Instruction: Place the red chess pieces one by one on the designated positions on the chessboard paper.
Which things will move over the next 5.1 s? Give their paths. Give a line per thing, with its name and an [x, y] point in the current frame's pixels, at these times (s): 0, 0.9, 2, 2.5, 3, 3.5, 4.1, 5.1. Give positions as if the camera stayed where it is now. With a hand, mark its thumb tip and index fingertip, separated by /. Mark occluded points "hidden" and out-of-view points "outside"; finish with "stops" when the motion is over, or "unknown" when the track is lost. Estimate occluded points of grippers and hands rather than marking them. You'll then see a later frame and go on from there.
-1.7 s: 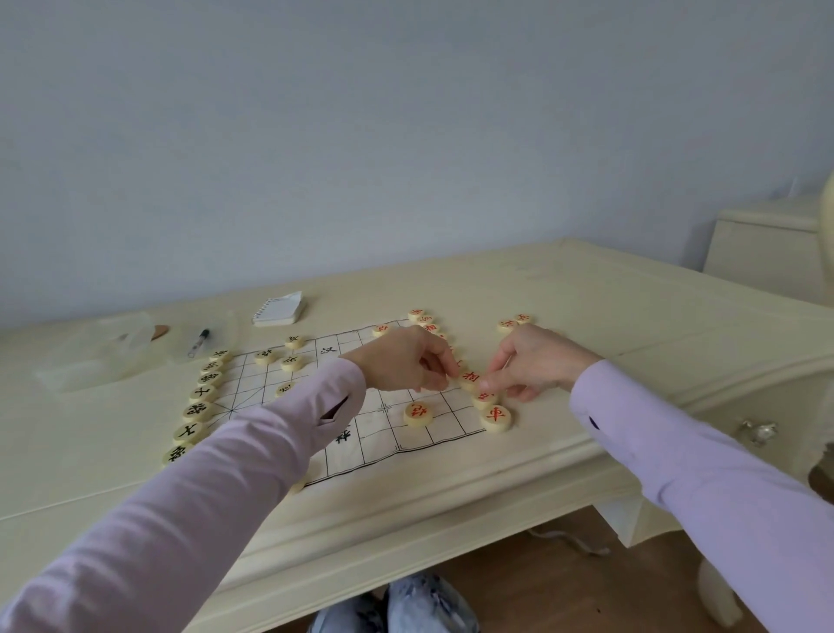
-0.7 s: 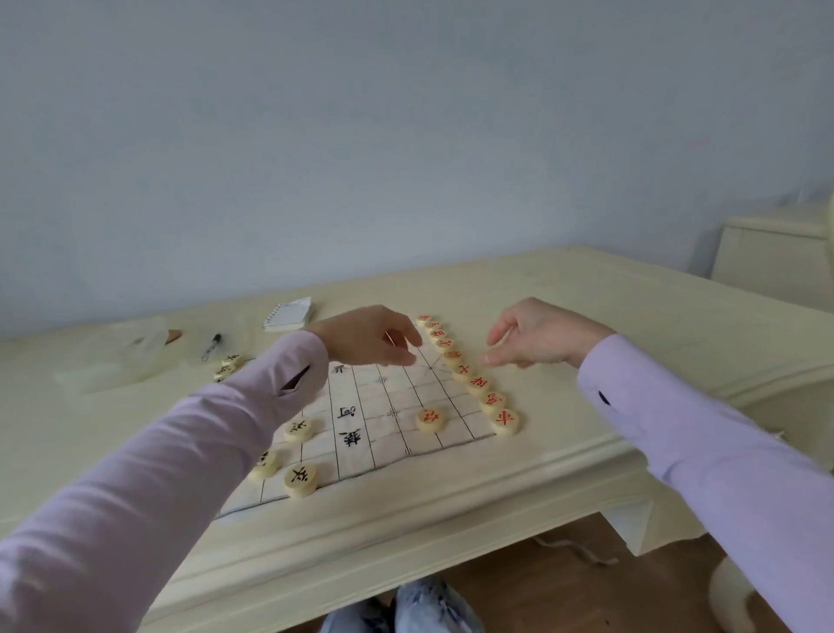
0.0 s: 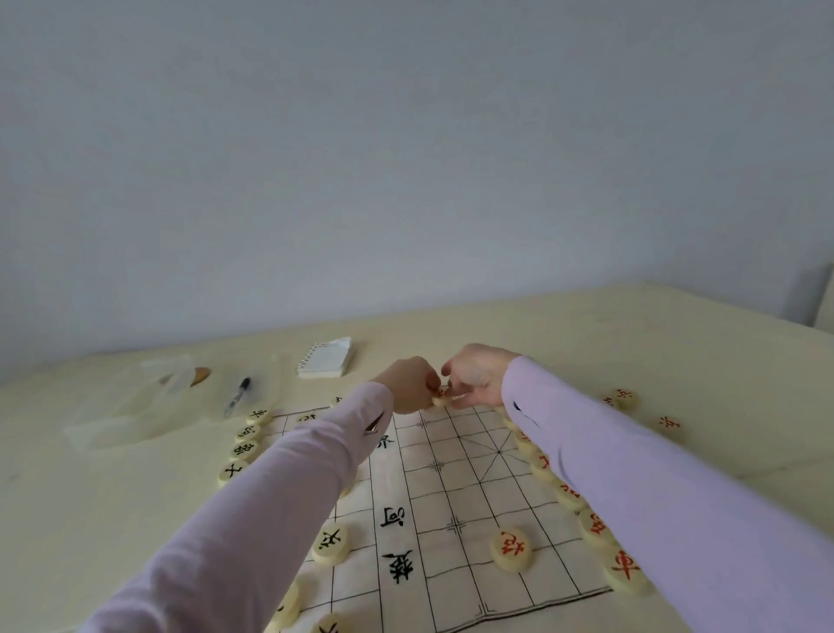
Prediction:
red soldier chess piece: hidden [616, 451] [599, 451] [597, 434] [530, 426] [447, 453] [457, 544] [478, 610]
red soldier chess piece: [669, 426] [669, 426] [646, 432] [645, 436] [588, 416] [510, 436] [481, 447] hidden
red soldier chess piece: hidden [649, 453] [649, 453] [646, 454] [595, 433] [516, 457] [483, 477] [505, 465]
left hand: [426, 394]/[435, 394] [587, 419]/[596, 405] [613, 453]/[604, 432] [607, 442]/[602, 424] [536, 437]/[535, 423] [455, 470]/[466, 451] [465, 575]/[476, 537] [505, 493]/[482, 450]
right hand: [447, 379]/[446, 372] [654, 402]/[649, 383] [639, 448]/[625, 425] [640, 469]/[621, 440] [586, 430]/[579, 415] [503, 450]/[494, 434] [469, 476]/[461, 452] [462, 465]/[473, 460]

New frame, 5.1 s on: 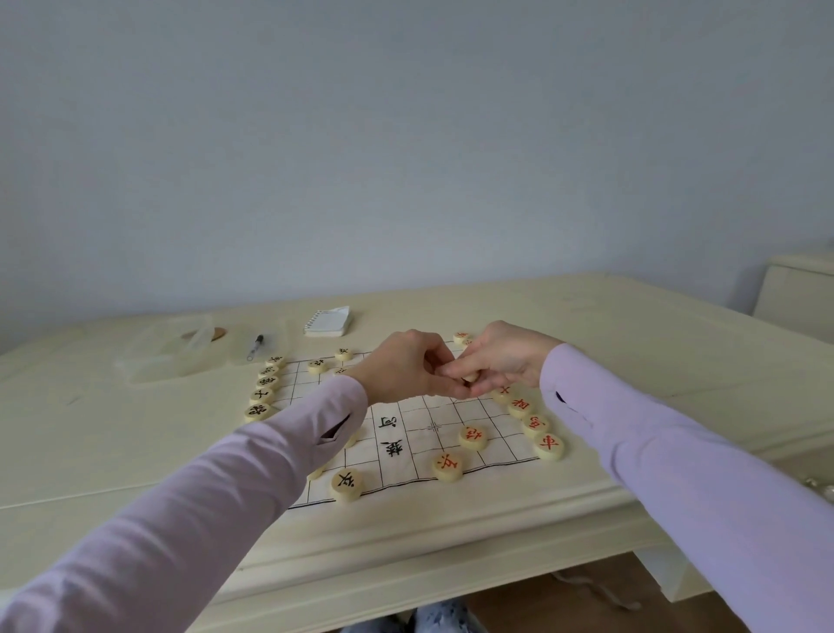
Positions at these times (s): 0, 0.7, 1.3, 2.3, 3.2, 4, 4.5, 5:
red soldier chess piece: hidden [409, 378] [432, 419] stops
red soldier chess piece: [470, 376] [462, 366] [456, 359] [464, 343] [498, 341] [467, 339] [419, 379] [421, 388]
red soldier chess piece: hidden hidden hidden hidden [545, 359] [536, 352] [495, 334] [459, 345]
red soldier chess piece: [569, 351] [569, 351] [569, 351] hidden hidden hidden [495, 344] [469, 346]
left hand: [469, 392]/[455, 368] [412, 382]/[412, 375] [429, 433]/[446, 411] [464, 353]/[470, 328] [509, 353]/[503, 335] [476, 351]/[473, 333] [425, 395]/[428, 377] [447, 359]/[446, 331]
right hand: [441, 375]/[449, 376] [440, 362]/[448, 360] [443, 367]/[442, 357] [459, 335]/[456, 334] [546, 367]/[542, 352] [534, 354]/[526, 346] [489, 343]/[487, 334] [450, 338]/[449, 337]

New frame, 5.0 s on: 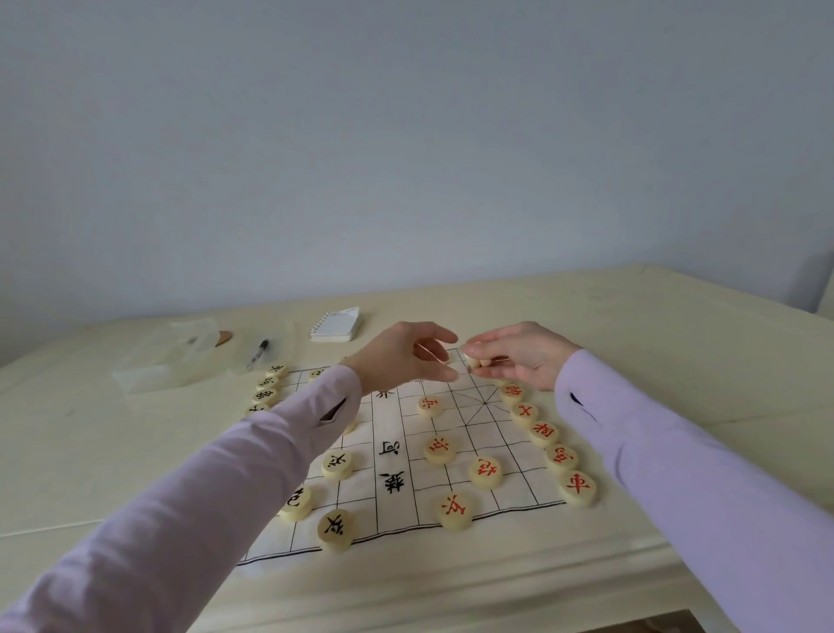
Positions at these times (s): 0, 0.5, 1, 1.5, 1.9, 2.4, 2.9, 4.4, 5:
red soldier chess piece: [472, 360] [442, 359] [408, 370] [416, 378] stops
red soldier chess piece: [483, 362] [457, 356] [465, 342] [465, 344] [438, 338] [428, 330] [413, 344] hidden [409, 363]
left hand: [458, 376]/[457, 342] [435, 375]/[432, 353] [421, 366]/[410, 362] [426, 370]/[419, 349] [427, 348]/[428, 336] [428, 341]/[427, 326] [420, 348]/[412, 344] [437, 402]/[443, 382] [408, 403]/[414, 388]
right hand: [462, 351]/[462, 349] [441, 342]/[441, 342] [456, 339]/[457, 337] [455, 345]/[459, 343] [422, 358]/[429, 322] [439, 342]/[429, 312] [467, 319]/[460, 314] [463, 464]/[455, 446] [473, 478]/[464, 467]

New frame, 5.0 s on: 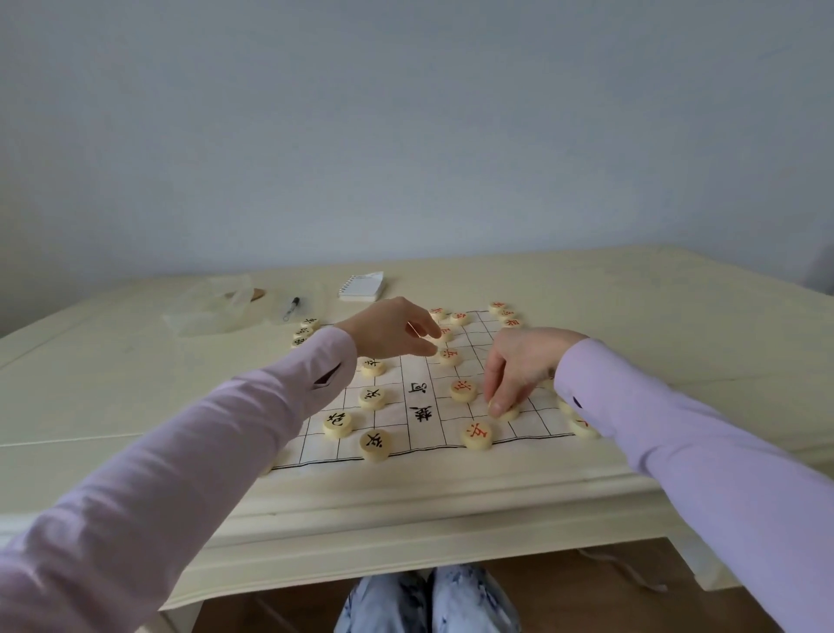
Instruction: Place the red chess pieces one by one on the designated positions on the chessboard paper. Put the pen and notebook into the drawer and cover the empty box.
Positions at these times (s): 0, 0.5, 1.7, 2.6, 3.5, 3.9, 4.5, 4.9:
black gel pen: [291, 308] [291, 308] [291, 308] [291, 308] [287, 291] [289, 279] [272, 230] [258, 254]
small white spiral notebook: [362, 286] [362, 286] [362, 286] [362, 286] [346, 287] [349, 278] [313, 236] [339, 252]
left hand: [436, 348]/[441, 337] [317, 299]/[321, 284] [293, 324]/[301, 312] [249, 283]/[260, 277] [273, 301]/[276, 306] [279, 289]/[285, 295] [290, 245]/[295, 252] [246, 265]/[262, 264]
right hand: [492, 412]/[485, 403] [388, 296]/[393, 298] [306, 291]/[301, 291] [327, 280]/[326, 278] [356, 292]/[364, 291] [358, 280]/[361, 283] [306, 242]/[316, 250] [360, 266]/[347, 249]

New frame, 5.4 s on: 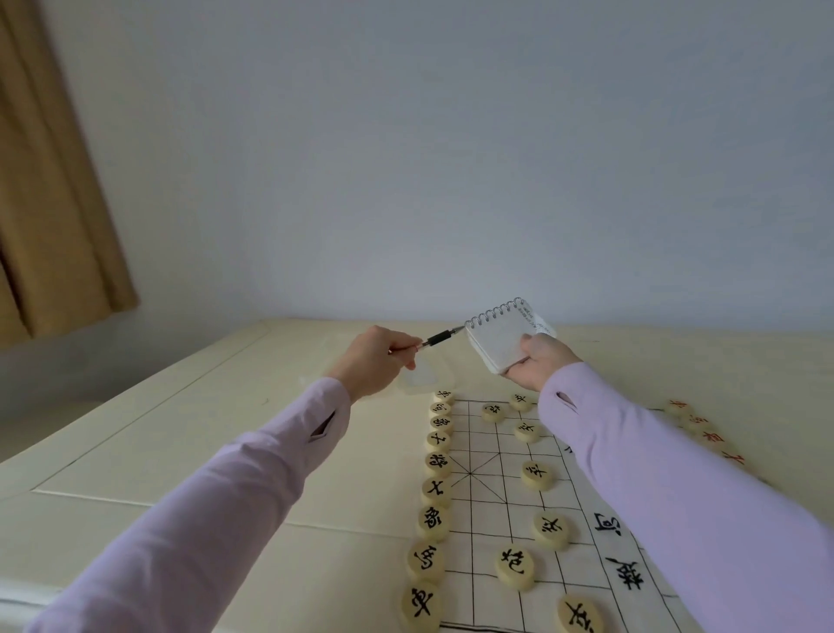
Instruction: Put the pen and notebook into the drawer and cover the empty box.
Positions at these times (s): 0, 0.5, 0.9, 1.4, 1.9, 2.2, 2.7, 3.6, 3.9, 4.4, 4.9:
black gel pen: [425, 343] [425, 339] [412, 333] [393, 325] [397, 348] [401, 346] [414, 350] [380, 383] [325, 421] [151, 593] outside
small white spiral notebook: [507, 334] [487, 334] [468, 322] [430, 331] [437, 338] [437, 334] [443, 328] [417, 356] [368, 386] [196, 518] [129, 587]
flat orange rounded card: [369, 346] [369, 346] [369, 346] [369, 346] [369, 346] [369, 346] [371, 350] [396, 346] [353, 388] [185, 530] [109, 618]
left hand: [411, 345]/[424, 343] [411, 344]/[426, 349] [403, 344]/[413, 351] [382, 330]/[386, 337] [370, 363]/[377, 353] [365, 338]/[356, 338] [375, 350]/[370, 343] [396, 320]/[390, 325] [358, 347]/[355, 345] [79, 520]/[66, 578] outside
right hand: [515, 349]/[516, 334] [493, 342]/[497, 338] [473, 330]/[474, 326] [439, 342]/[440, 335] [450, 343]/[451, 333] [455, 336]/[453, 331] [458, 330]/[457, 326] [423, 348]/[417, 347] [358, 370]/[362, 372] [206, 501]/[208, 484] [127, 580]/[163, 551]

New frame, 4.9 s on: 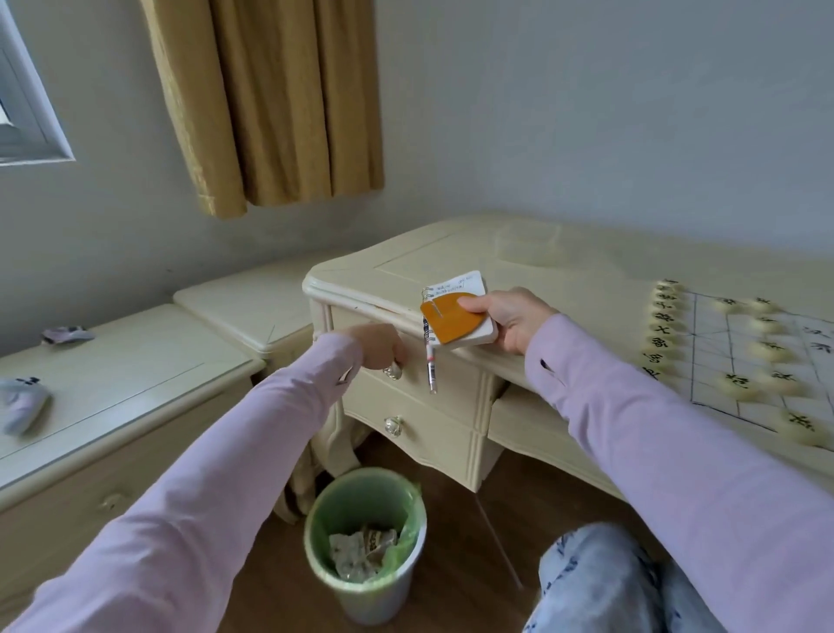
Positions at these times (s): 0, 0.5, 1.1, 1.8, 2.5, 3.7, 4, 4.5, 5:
black gel pen: [430, 355] [418, 364] [379, 357] hidden hidden hidden hidden hidden hidden
small white spiral notebook: [460, 307] [435, 301] [377, 329] [371, 353] hidden hidden hidden hidden hidden
flat orange rounded card: [451, 317] [428, 316] [368, 321] [394, 369] hidden hidden hidden hidden hidden
cream drawer with knob: [401, 369] [359, 410] [359, 410] [359, 410] [395, 374] hidden hidden hidden hidden
clear plastic lid with cartoon sticker: [647, 257] [647, 257] [647, 257] [647, 257] [647, 257] [647, 257] [655, 248] [621, 174] [544, 197]
left hand: [381, 355]/[402, 365] [344, 340]/[346, 351] [355, 306]/[344, 309] [367, 309]/[347, 323] [372, 326]/[377, 330] [639, 272]/[634, 268] [637, 240]/[628, 240] [610, 199]/[608, 201] [521, 203]/[518, 209]
right hand: [452, 308]/[461, 308] [430, 304]/[439, 303] [397, 314]/[404, 310] [401, 343]/[399, 356] [407, 367]/[424, 366] [692, 247]/[697, 256] [700, 240]/[686, 247] [608, 213]/[613, 208] [544, 224]/[554, 222]

